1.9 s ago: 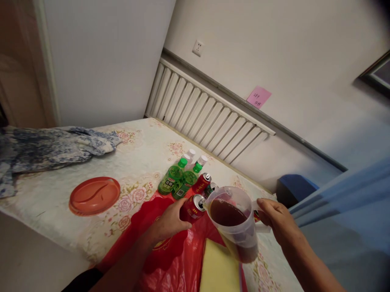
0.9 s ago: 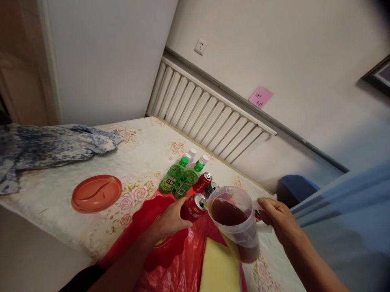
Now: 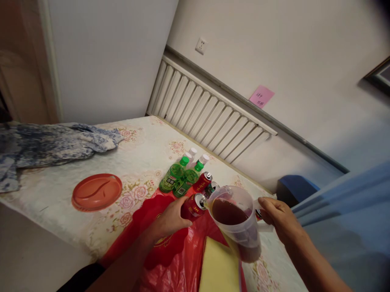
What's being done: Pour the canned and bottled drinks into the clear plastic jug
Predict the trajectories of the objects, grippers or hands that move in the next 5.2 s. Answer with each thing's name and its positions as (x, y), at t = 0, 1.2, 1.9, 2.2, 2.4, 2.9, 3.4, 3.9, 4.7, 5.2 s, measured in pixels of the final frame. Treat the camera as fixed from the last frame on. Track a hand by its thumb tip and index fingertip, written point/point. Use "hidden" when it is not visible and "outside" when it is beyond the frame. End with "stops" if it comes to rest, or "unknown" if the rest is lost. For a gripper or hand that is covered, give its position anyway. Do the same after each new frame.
clear plastic jug: (236, 222) (236, 222) (237, 223) (236, 223) (236, 223) (235, 223) (234, 224) (231, 221) (216, 206) (218, 209)
right hand: (257, 197)/(269, 216) (256, 198)/(269, 216) (255, 198)/(268, 215) (255, 198)/(268, 216) (254, 198)/(266, 215) (254, 198)/(267, 216) (252, 199)/(266, 217) (257, 202)/(264, 220) (244, 206)/(245, 216) (246, 209)/(244, 219)

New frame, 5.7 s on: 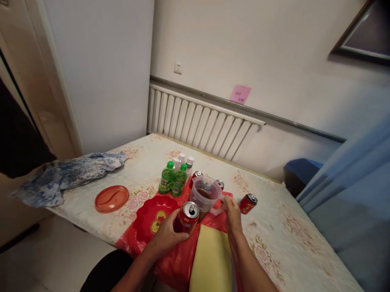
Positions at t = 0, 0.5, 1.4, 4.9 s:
red drink can: (186, 219) (225, 250) (271, 247) (263, 206)
left hand: (186, 234)/(188, 210) (225, 270)/(222, 237) (216, 249)/(215, 239) (215, 248)/(215, 240)
right hand: (229, 198)/(225, 199) (226, 267)/(226, 237) (262, 248)/(264, 240) (256, 214)/(264, 210)

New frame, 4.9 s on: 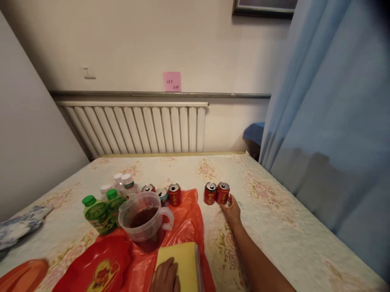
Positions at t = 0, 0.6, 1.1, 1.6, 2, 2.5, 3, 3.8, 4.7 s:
red drink can: (174, 195) (174, 195) (174, 195) (177, 194) (195, 212) (216, 265) (218, 279) (214, 281) (213, 286)
right hand: (221, 203)/(228, 194) (219, 213)/(221, 207) (174, 200)/(180, 185) (174, 195)/(179, 182) (193, 213)/(201, 197) (221, 271)/(227, 242) (223, 287)/(226, 254) (220, 288)/(222, 256) outside/(221, 260)

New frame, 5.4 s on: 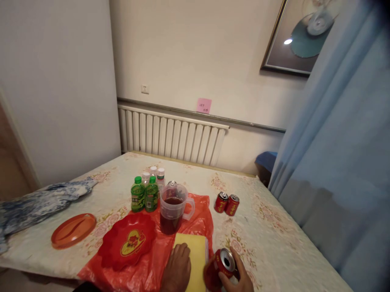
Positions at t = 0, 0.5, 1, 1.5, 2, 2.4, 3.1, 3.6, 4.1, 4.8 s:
clear plastic jug: (173, 209) (173, 209) (173, 209) (173, 209) (173, 209) (174, 209) (169, 207) (166, 212) (164, 211) (161, 210)
red drink can: (219, 268) (216, 265) (192, 245) (167, 229) (148, 213) (145, 209) stops
left hand: (185, 261)/(190, 252) (185, 259)/(191, 253) (187, 267)/(190, 233) (165, 245)/(168, 218) (147, 220)/(145, 205) (145, 218)/(142, 203) (142, 217)/(138, 204) (141, 218)/(139, 204) stops
right hand: (225, 270)/(228, 250) (222, 269)/(225, 246) (196, 252)/(201, 226) (176, 236)/(186, 211) (192, 209)/(198, 204) (189, 199)/(188, 211) (183, 190)/(187, 202) (177, 188)/(183, 202) (172, 186)/(181, 199) (165, 185)/(177, 196)

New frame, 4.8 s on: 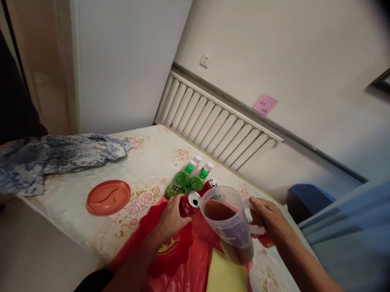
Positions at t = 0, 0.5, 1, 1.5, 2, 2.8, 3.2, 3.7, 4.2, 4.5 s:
right hand: (250, 197)/(259, 218) (248, 195)/(258, 215) (247, 194)/(258, 213) (246, 194)/(257, 213) (245, 194)/(257, 213) (243, 194)/(256, 213) stops

